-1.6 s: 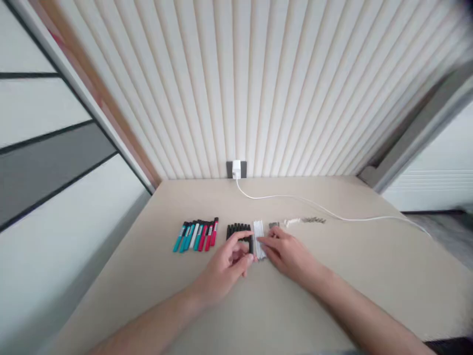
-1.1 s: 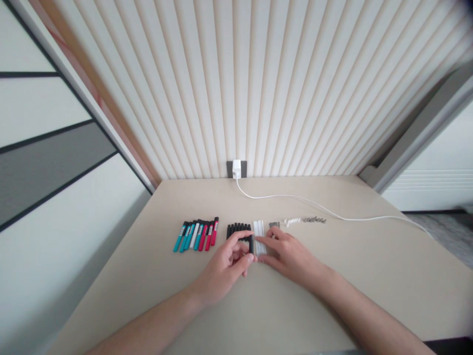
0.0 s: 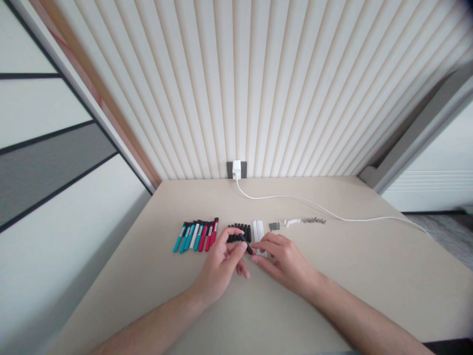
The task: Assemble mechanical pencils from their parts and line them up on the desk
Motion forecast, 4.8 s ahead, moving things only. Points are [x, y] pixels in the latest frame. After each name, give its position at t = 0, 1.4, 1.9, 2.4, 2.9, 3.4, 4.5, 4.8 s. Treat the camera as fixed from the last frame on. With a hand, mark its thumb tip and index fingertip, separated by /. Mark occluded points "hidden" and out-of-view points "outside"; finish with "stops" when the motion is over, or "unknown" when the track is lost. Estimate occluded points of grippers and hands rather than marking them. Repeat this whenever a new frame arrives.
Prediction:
black pencil grip: [249, 248] [269, 228] [256, 248] [242, 251] [227, 229] stops
left hand: [247, 243]/[244, 236] [252, 251]/[256, 255] [259, 263]/[263, 268] [253, 253]/[256, 257] [229, 233]/[233, 223] [228, 234]/[231, 224] [231, 239]/[231, 230] [232, 237]/[232, 229]
right hand: [255, 261]/[251, 252] [278, 228]/[272, 225] [260, 246]/[254, 244] [260, 256]/[252, 251] [277, 228]/[276, 233] [286, 224]/[288, 230] [282, 227]/[284, 235] [281, 223]/[279, 231]

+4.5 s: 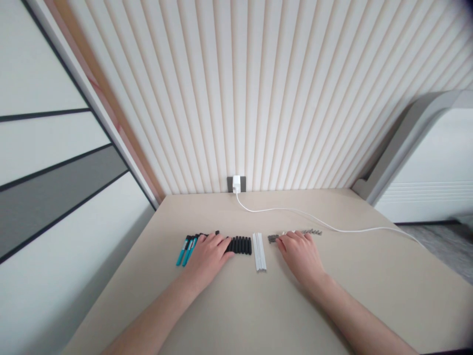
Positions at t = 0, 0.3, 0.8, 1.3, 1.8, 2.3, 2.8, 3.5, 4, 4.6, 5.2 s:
left hand: [232, 251]/[232, 242] [232, 249]/[232, 241] [196, 223]/[200, 221] [220, 261]/[224, 239] [218, 259]/[220, 243] [196, 239]/[201, 235] [182, 233]/[187, 229] [187, 236]/[192, 233] [217, 261]/[221, 254] [217, 259]/[221, 251] [220, 263]/[223, 259]
right hand: [280, 239]/[283, 247] [278, 234]/[278, 242] [288, 226]/[283, 230] [302, 222]/[297, 226] [310, 221]/[305, 224] [309, 224]/[305, 228] [308, 224]/[304, 228] stops

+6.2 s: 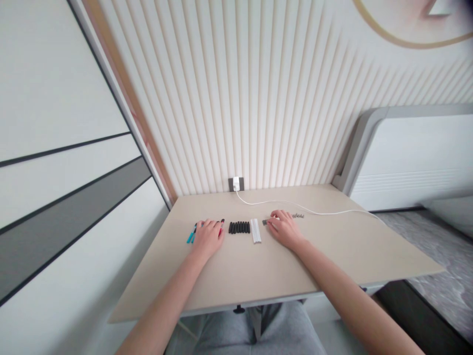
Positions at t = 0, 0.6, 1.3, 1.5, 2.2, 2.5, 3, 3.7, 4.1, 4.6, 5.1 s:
red pencil barrel: [222, 225] [224, 215] [235, 213] [235, 214] [230, 214] [234, 216] [241, 221] [243, 221] [246, 226] [242, 224] [237, 220]
left hand: [223, 229]/[224, 227] [220, 220]/[223, 217] [231, 217]/[235, 211] [232, 218]/[236, 214] [232, 215]/[225, 205] [235, 218]/[228, 214] [243, 224]/[240, 219] [242, 222]/[242, 220] [248, 229]/[248, 226] [247, 227]/[248, 224] [240, 222]/[241, 221]
right hand: [270, 223]/[269, 224] [277, 216]/[275, 216] [277, 219]/[277, 219] [278, 220]/[277, 219] [256, 222]/[252, 222] [249, 226]/[244, 220] [254, 224]/[251, 224] [255, 222]/[252, 219] [256, 222]/[252, 219] [256, 223]/[251, 219] [259, 229]/[257, 231]

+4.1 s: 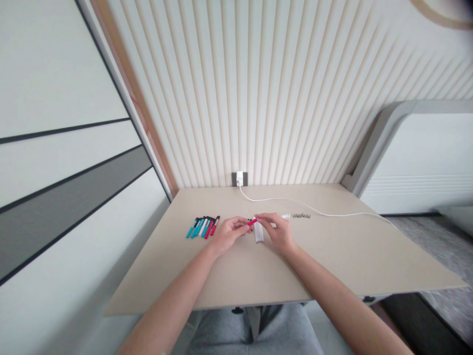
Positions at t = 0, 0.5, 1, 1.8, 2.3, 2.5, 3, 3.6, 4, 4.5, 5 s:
red pencil barrel: [249, 224] [245, 222] [240, 217] [241, 218] [241, 219] [242, 219] stops
white lead tube: hidden hidden hidden [262, 229] [263, 231] [264, 232] [264, 242] [263, 210] [268, 214] [263, 216] [264, 221]
left hand: [250, 227]/[251, 224] [249, 225]/[251, 222] [243, 220]/[244, 218] [245, 222]/[246, 221] stops
right hand: [259, 221]/[256, 217] [259, 222]/[254, 217] [262, 227]/[260, 229] [266, 227]/[262, 228] [266, 231]/[264, 233] [270, 236]/[265, 237] [269, 243]/[270, 246] [260, 214]/[261, 210] [267, 216]/[271, 214] [262, 219]/[266, 219] [261, 221]/[262, 222]

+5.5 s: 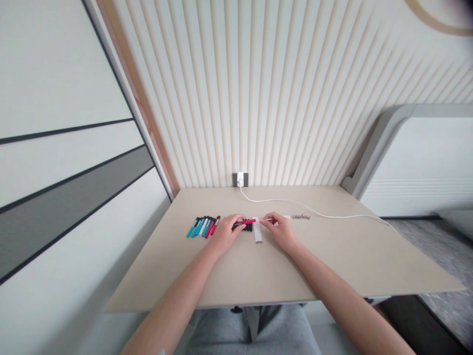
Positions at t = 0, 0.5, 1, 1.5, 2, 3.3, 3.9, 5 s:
red pencil barrel: [248, 222] [247, 223] [246, 224] [238, 215] [240, 215] stops
white lead tube: [265, 220] [263, 223] [260, 225] [253, 210] [255, 212] stops
left hand: [245, 225]/[247, 219] [245, 224]/[246, 223] [245, 225]/[247, 224] [237, 217]/[238, 215] [238, 218]/[240, 216] stops
right hand: [262, 220]/[263, 222] [260, 224]/[260, 225] [259, 225]/[259, 228] [261, 222]/[259, 218] [253, 234]/[251, 228] [254, 228]/[253, 229] [254, 229]/[253, 230] [267, 224]/[266, 223]

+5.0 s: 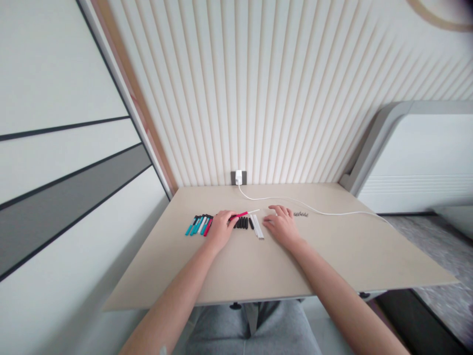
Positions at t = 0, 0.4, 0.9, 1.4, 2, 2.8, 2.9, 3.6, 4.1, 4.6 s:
black pencil grip: [251, 224] [251, 224] [251, 224] [251, 224] [251, 224] [251, 224] [251, 224] [251, 223] [252, 219] [267, 216]
right hand: [265, 222]/[264, 221] [267, 223]/[263, 223] [269, 216]/[267, 217] [268, 215]/[266, 218] [266, 217]/[265, 219] [262, 220]/[258, 214] [262, 219]/[260, 209] [250, 227]/[254, 225] [256, 221]/[258, 222] [272, 217]/[271, 217]

